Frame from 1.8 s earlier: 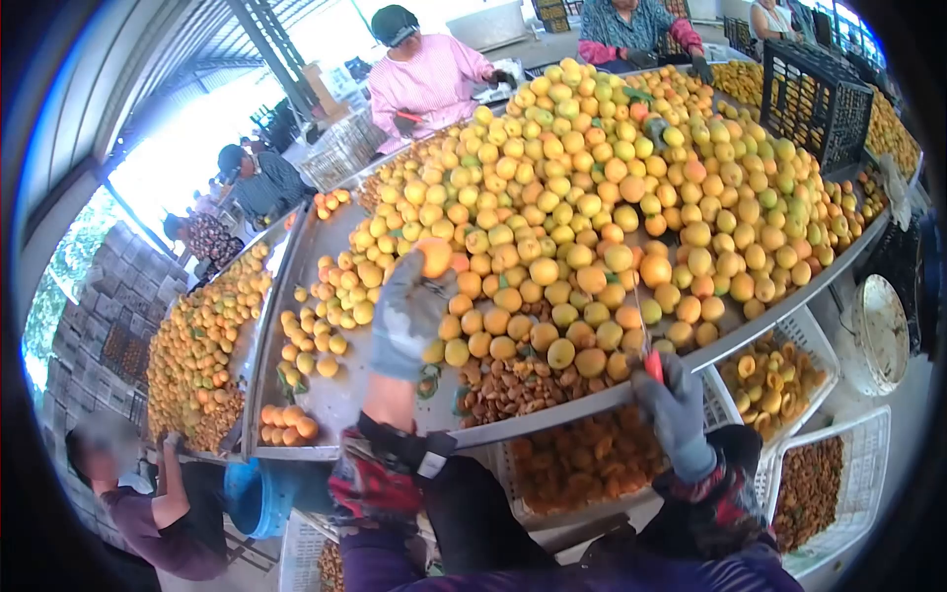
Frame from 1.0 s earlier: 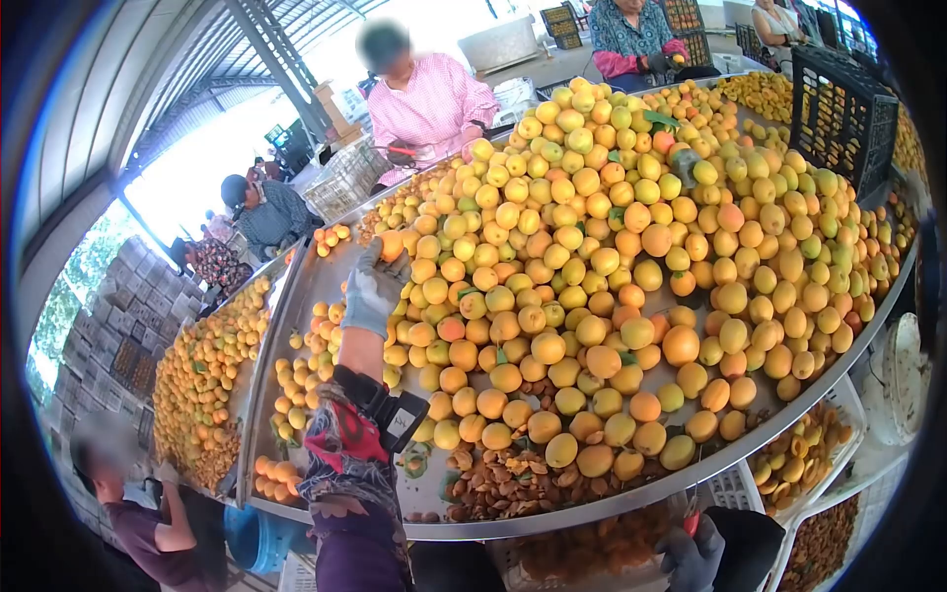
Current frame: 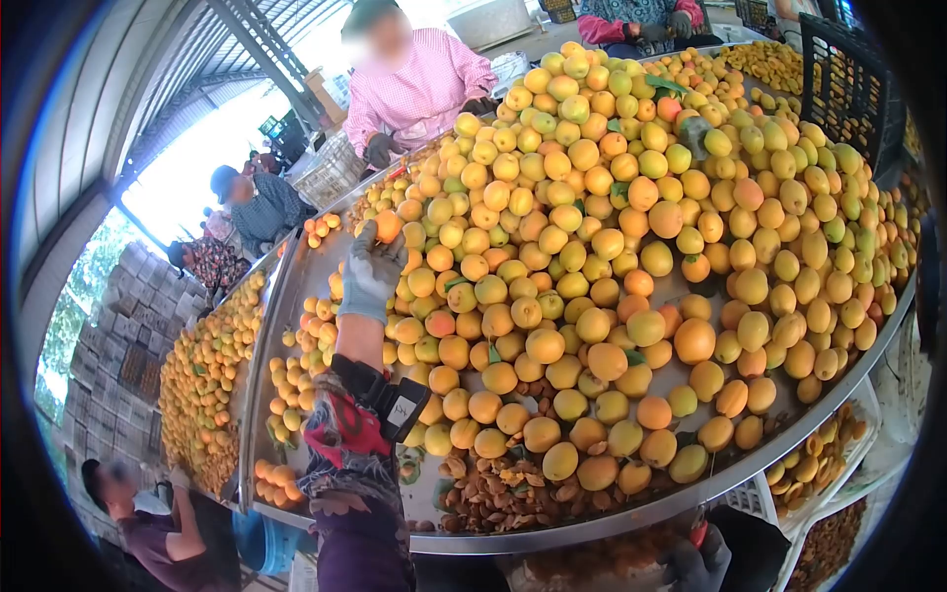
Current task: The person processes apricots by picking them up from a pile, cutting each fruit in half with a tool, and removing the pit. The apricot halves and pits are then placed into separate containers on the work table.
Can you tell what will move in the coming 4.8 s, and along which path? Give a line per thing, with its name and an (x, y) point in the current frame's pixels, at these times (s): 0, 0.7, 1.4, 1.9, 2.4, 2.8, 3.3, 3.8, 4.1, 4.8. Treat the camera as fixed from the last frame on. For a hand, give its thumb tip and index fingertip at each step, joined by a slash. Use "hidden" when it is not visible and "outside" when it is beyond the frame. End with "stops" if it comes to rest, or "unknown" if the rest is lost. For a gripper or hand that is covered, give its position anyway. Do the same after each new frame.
red-handled curved knife: (700, 522) (699, 522) (696, 519) (725, 533) (694, 549) (517, 510) (539, 495) (534, 502) (536, 485) (538, 486)
small orange apricot: (386, 226) (380, 224) (432, 145) hidden hidden hidden hidden hidden hidden hidden
yellow apricot: (645, 327) (645, 327) (645, 327) (650, 319) (538, 429) (476, 461) (495, 467) (500, 473) (506, 457) (504, 450)
left hand: (368, 223)/(379, 222) (358, 223)/(374, 219) (421, 244)/(437, 241) (657, 334)/(657, 296) (500, 435)/(542, 415) (438, 481)/(475, 447) (458, 491)/(497, 452) (468, 502)/(496, 457) (492, 487)/(499, 441) (482, 474)/(495, 442)
right hand: (686, 541)/(689, 533) (680, 541)/(686, 525) (672, 547)/(673, 538) (703, 558)/(696, 556) (681, 576)/(662, 557) (521, 537)/(522, 536) (539, 518)/(541, 520) (532, 524)/(523, 513) (545, 504)/(540, 489) (531, 510)/(546, 507)

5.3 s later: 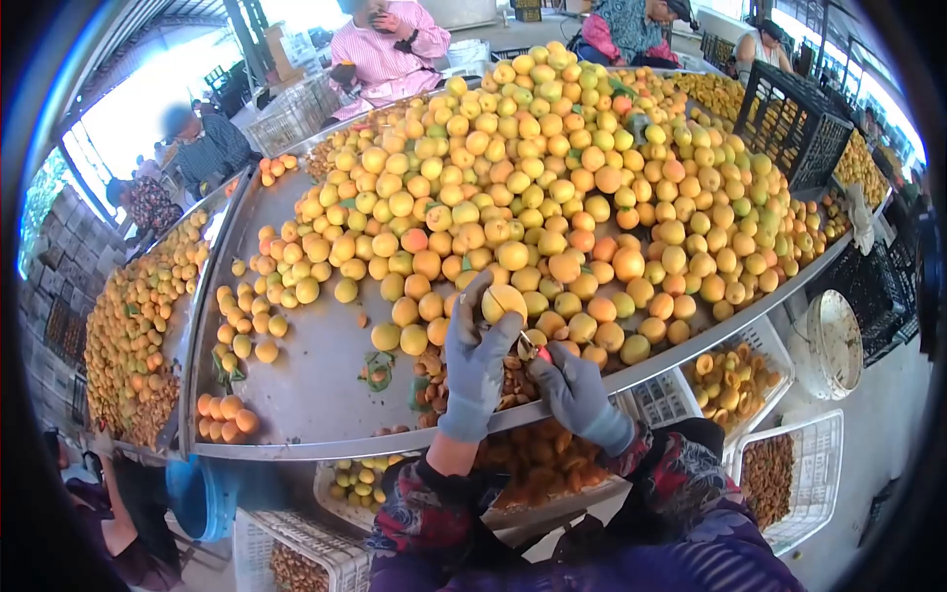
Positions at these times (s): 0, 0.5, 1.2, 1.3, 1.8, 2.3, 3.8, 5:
red-handled curved knife: (528, 343) (530, 343) (534, 350) (531, 353) (554, 310) (560, 330) (561, 325) (614, 284)
yellow apricot: (503, 306) (502, 303) (506, 310) (506, 314) (532, 336) (538, 350) (534, 366) (578, 307)
left hand: (505, 312)/(491, 281) (490, 305)/(498, 291) (479, 305)/(500, 302) (480, 307)/(501, 302) (506, 325)/(516, 306) (496, 325)/(534, 326) (540, 346)/(554, 338) (524, 356)/(523, 334)
right hand: (533, 364)/(538, 360) (531, 362)/(542, 363) (530, 371)/(542, 369) (532, 372)/(543, 366) (544, 359)/(545, 320) (551, 353)/(543, 331) (566, 340)/(582, 326) (587, 308)/(581, 307)

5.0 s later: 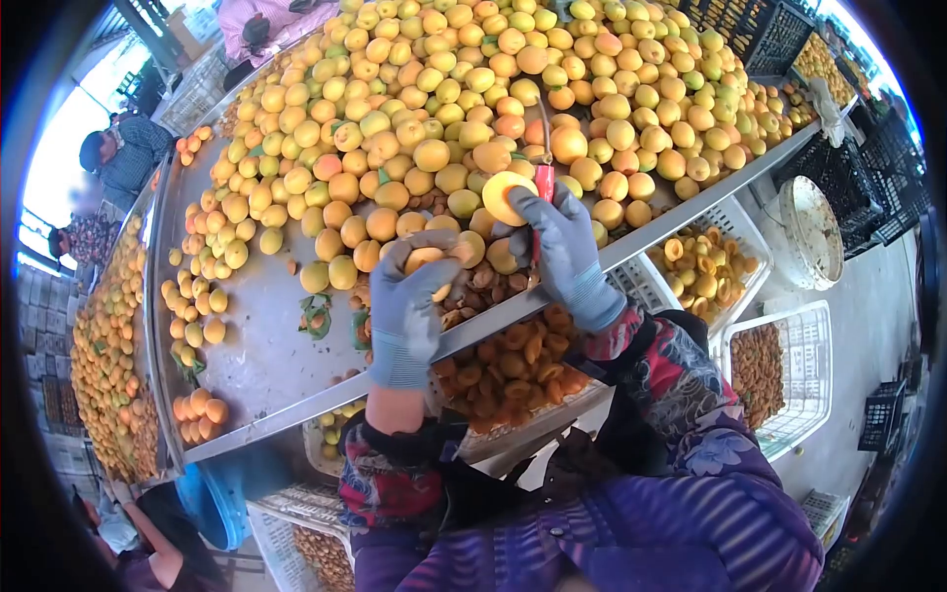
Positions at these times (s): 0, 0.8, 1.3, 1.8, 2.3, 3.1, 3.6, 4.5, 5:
red-handled curved knife: (546, 161) (771, 177) (599, 111) (561, 88) (477, 185) (463, 228) (462, 231) (485, 167) (458, 247)
yellow apricot: (509, 197) (740, 197) hidden hidden hidden hidden hidden hidden hidden
large blemished orange apricot: (568, 145) (568, 145) (568, 145) (544, 129) (460, 225) (430, 233) (423, 235) (397, 232) (388, 231)
left hand: (449, 265)/(445, 238) (379, 229)/(401, 206) (413, 229)/(433, 210) (434, 233)/(432, 199) (477, 257)/(440, 191) (473, 266)/(424, 200) (446, 245)/(414, 199) (391, 240)/(375, 199) (402, 250)/(370, 192)
right hand: (516, 194)/(510, 194) (756, 188)/(745, 194) (604, 148)/(617, 130) (560, 115)/(552, 135) (494, 192)/(474, 222) (481, 233)/(484, 273) (471, 249)/(467, 261) (488, 197)/(496, 217) (468, 266)/(473, 283)

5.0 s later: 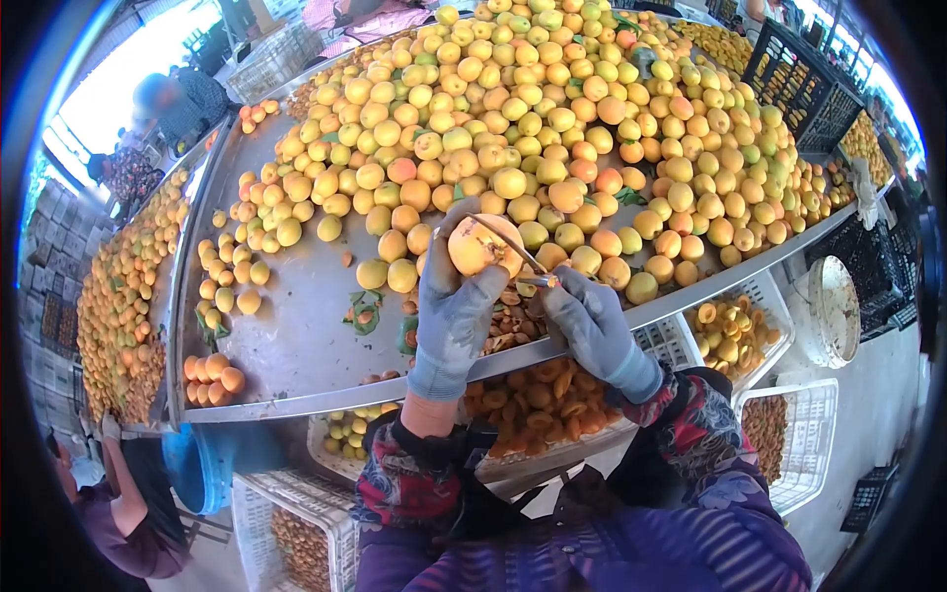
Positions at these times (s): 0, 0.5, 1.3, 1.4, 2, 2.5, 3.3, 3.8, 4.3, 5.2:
red-handled curved knife: (543, 275) (534, 284) (534, 278) (534, 282) (535, 288) (530, 292) (516, 290) (569, 223) (573, 238) (629, 279)
large blemished orange apricot: (485, 247) (492, 255) (500, 254) (501, 257) (492, 257) (485, 265) (480, 260) (511, 259) (544, 278) (601, 337)
left hand: (501, 268)/(472, 206) (514, 275)/(480, 215) (489, 270)/(493, 220) (473, 262)/(501, 225) (493, 272)/(492, 223) (504, 275)/(490, 223) (480, 264)/(469, 221) (507, 270)/(489, 224) (529, 280)/(528, 245) (507, 275)/(542, 266)
right hand: (551, 295)/(549, 310) (541, 300)/(544, 313) (536, 297)/(537, 315) (540, 296)/(540, 314) (543, 302)/(528, 311) (541, 303)/(541, 313) (524, 309)/(515, 316) (555, 268)/(549, 234) (536, 286)/(538, 251) (626, 310)/(587, 297)

